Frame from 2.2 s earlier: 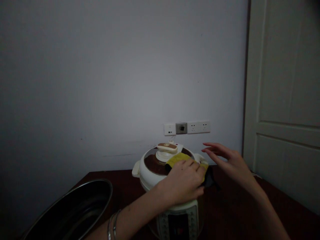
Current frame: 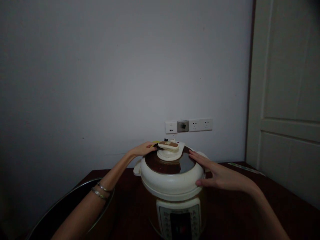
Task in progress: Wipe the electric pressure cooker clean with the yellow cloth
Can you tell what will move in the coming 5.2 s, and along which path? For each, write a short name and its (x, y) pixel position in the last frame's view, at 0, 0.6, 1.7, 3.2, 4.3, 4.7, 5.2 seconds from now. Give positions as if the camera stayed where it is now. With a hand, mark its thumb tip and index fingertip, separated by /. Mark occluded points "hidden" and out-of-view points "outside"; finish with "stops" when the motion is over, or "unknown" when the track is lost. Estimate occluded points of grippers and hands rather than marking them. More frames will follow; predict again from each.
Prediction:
yellow and black cloth: (157, 144) (154, 146) hidden (154, 145) (143, 155) (149, 157) (153, 129)
left hand: (159, 149)/(163, 149) (156, 152)/(158, 156) unknown

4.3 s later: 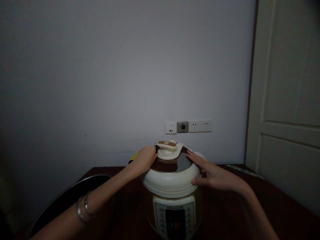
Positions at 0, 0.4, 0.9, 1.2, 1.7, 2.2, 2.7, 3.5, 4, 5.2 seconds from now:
yellow and black cloth: (142, 153) (147, 155) (152, 129) (165, 139) (149, 152) (168, 156) (164, 164) (178, 128) (161, 144) (168, 143)
left hand: (155, 152)/(155, 153) (164, 159)/(163, 162) (150, 135)/(156, 130) (159, 143)/(166, 137) (160, 156)/(161, 158) (188, 167)/(188, 166) (156, 152)/(161, 150) (148, 158)/(154, 154) stops
right hand: (192, 182)/(185, 154) (192, 181)/(185, 153) (192, 182)/(185, 154) (192, 182)/(185, 154) (192, 182)/(185, 153) (194, 179)/(187, 151) (171, 176)/(164, 158) (178, 133)/(176, 129) (159, 149)/(156, 145) (166, 147)/(164, 142)

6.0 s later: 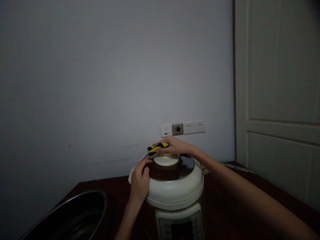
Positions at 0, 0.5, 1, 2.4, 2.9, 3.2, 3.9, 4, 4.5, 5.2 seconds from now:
yellow and black cloth: (175, 146) (182, 145) (158, 152) (170, 151) (164, 150) (161, 149) (162, 143) (170, 141) (185, 142) (179, 146)
left hand: (147, 167)/(153, 162) (147, 168)/(153, 162) (147, 167)/(153, 162) (147, 168)/(153, 163) (147, 168)/(153, 163) (147, 168)/(153, 163) (147, 168)/(153, 163) (147, 167)/(153, 163) (145, 166)/(150, 159) (156, 147)/(160, 144)

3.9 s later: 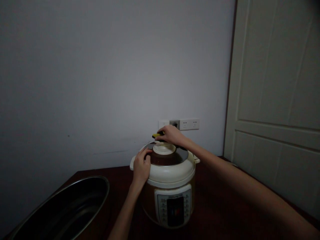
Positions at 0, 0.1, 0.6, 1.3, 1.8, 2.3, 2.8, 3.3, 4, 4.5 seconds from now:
yellow and black cloth: (161, 135) (168, 134) (182, 135) (177, 138) (171, 140) (171, 140) (170, 141) (166, 141) (159, 133) (167, 134)
left hand: (147, 156)/(152, 152) (148, 156)/(152, 152) (146, 155)/(150, 149) (156, 139)/(160, 137) (157, 139)/(160, 138) (157, 139)/(160, 138) (157, 139)/(160, 138) (157, 140)/(160, 139) (156, 137)/(157, 130) (149, 134)/(150, 132)
right hand: (156, 138)/(157, 134) (159, 132)/(160, 130) (181, 139)/(174, 132) (170, 142)/(170, 138) (167, 145)/(166, 138) (169, 144)/(168, 138) (168, 144)/(167, 139) (166, 144)/(165, 139) (156, 133)/(153, 130) (163, 135)/(163, 136)

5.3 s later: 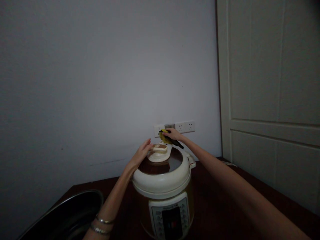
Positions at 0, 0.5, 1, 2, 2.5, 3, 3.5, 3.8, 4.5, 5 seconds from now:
yellow and black cloth: (167, 137) (164, 141) (175, 139) (172, 155) (153, 151) (162, 163) (138, 160) (142, 173) (152, 191) (154, 196)
left hand: (152, 144)/(152, 139) (157, 149)/(155, 142) (146, 143)/(146, 139) (130, 163)/(128, 159) (128, 168)/(130, 165) (130, 168)/(133, 166) (130, 170)/(134, 169) (130, 171)/(134, 169) (129, 171)/(132, 165) (130, 172)/(133, 166)
right hand: (163, 133)/(162, 133) (162, 143)/(160, 144) (171, 136)/(170, 137) (173, 159)/(171, 162) (140, 161)/(140, 159) (153, 178)/(147, 172) (140, 165)/(138, 162) (128, 198)/(129, 194) (135, 212)/(135, 204) (135, 218)/(134, 203)

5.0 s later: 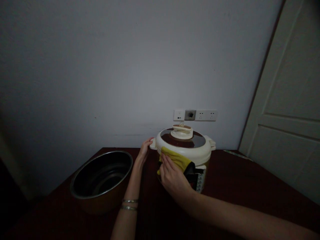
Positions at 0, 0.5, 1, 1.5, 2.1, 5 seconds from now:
yellow and black cloth: (176, 162) (170, 159) (211, 197) (246, 234) (249, 239) hidden
electric pressure cooker: (183, 161) (183, 161) (183, 161) (183, 161) (183, 161) (192, 160)
left hand: (153, 143)/(156, 139) (153, 143)/(155, 138) (153, 142)/(155, 138) (153, 141)/(154, 138) (154, 143)/(157, 141) (202, 175)/(198, 167)
right hand: (161, 173)/(159, 163) (157, 169)/(155, 163) (211, 222)/(197, 207) outside/(223, 231) (223, 142)/(220, 140) unknown

